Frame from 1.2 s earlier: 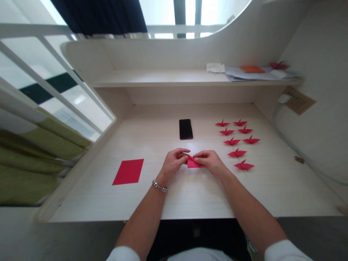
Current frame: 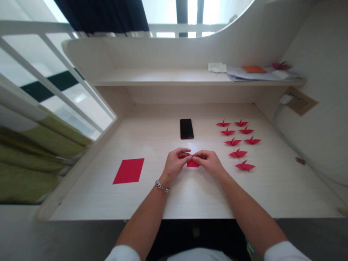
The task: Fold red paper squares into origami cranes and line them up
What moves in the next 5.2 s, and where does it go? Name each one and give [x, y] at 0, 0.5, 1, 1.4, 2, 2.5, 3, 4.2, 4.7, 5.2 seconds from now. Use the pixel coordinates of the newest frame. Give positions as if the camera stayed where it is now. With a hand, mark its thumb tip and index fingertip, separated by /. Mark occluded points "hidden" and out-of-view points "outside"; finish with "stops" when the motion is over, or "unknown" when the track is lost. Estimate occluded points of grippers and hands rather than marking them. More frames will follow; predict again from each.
left hand: [192, 158]/[191, 152] [192, 157]/[191, 151] [192, 156]/[190, 151] [192, 155]/[190, 150] [193, 156]/[189, 150] [187, 149]/[187, 146] [191, 155]/[188, 149] [192, 157]/[188, 151] [186, 149]/[187, 145] [192, 156]/[189, 150]

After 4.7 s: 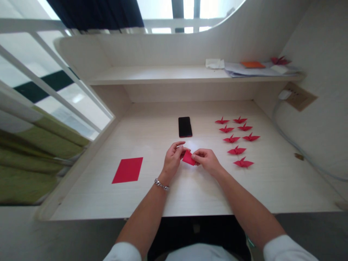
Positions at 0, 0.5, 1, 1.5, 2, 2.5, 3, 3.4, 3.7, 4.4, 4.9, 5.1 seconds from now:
left hand: [184, 147]/[185, 143] [190, 154]/[187, 148] [191, 152]/[188, 146] [192, 154]/[191, 155] [188, 151]/[187, 153] [190, 153]/[189, 154] [189, 151]/[188, 153] [189, 150]/[188, 151] [182, 145]/[186, 148] [195, 155]/[193, 156] stops
right hand: [191, 156]/[192, 158] [191, 157]/[191, 159] [192, 156]/[192, 159] [193, 156]/[193, 159] [193, 157]/[192, 160] [194, 156]/[193, 158] [196, 159]/[195, 161] [193, 154]/[192, 156] [193, 153]/[194, 157] [196, 151]/[196, 152] [196, 155]/[197, 154] [195, 157]/[196, 156]

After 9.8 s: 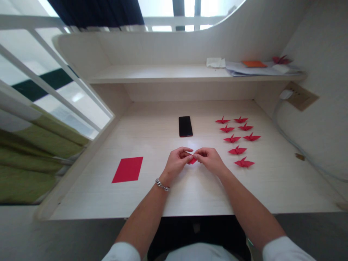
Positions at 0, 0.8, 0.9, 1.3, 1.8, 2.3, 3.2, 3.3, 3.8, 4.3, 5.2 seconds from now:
right hand: [194, 156]/[193, 157] [196, 156]/[195, 158] [196, 157]/[195, 159] [196, 158]/[195, 159] [195, 156]/[195, 158] [195, 155]/[197, 149] [198, 155]/[198, 149] [198, 155]/[199, 150] [198, 155]/[200, 151] [200, 153]/[200, 151] [195, 154]/[196, 155]

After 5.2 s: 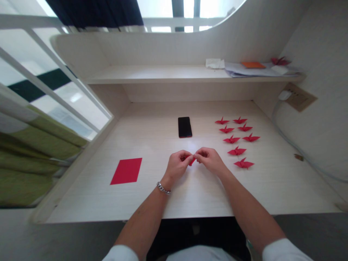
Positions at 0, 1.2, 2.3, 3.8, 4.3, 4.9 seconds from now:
partly folded red origami paper: [192, 160] [193, 160] [190, 156] [195, 158] [192, 150] [191, 150]
left hand: [194, 157]/[194, 160] [193, 158]/[193, 160] [190, 154]/[189, 155] [191, 156]/[193, 155] [191, 153]/[191, 148] [189, 150]/[188, 149]
right hand: [195, 155]/[195, 156] [195, 158]/[195, 160] [196, 153]/[197, 155] [201, 152]/[201, 155] [192, 154]/[193, 148] [196, 150]/[193, 151]

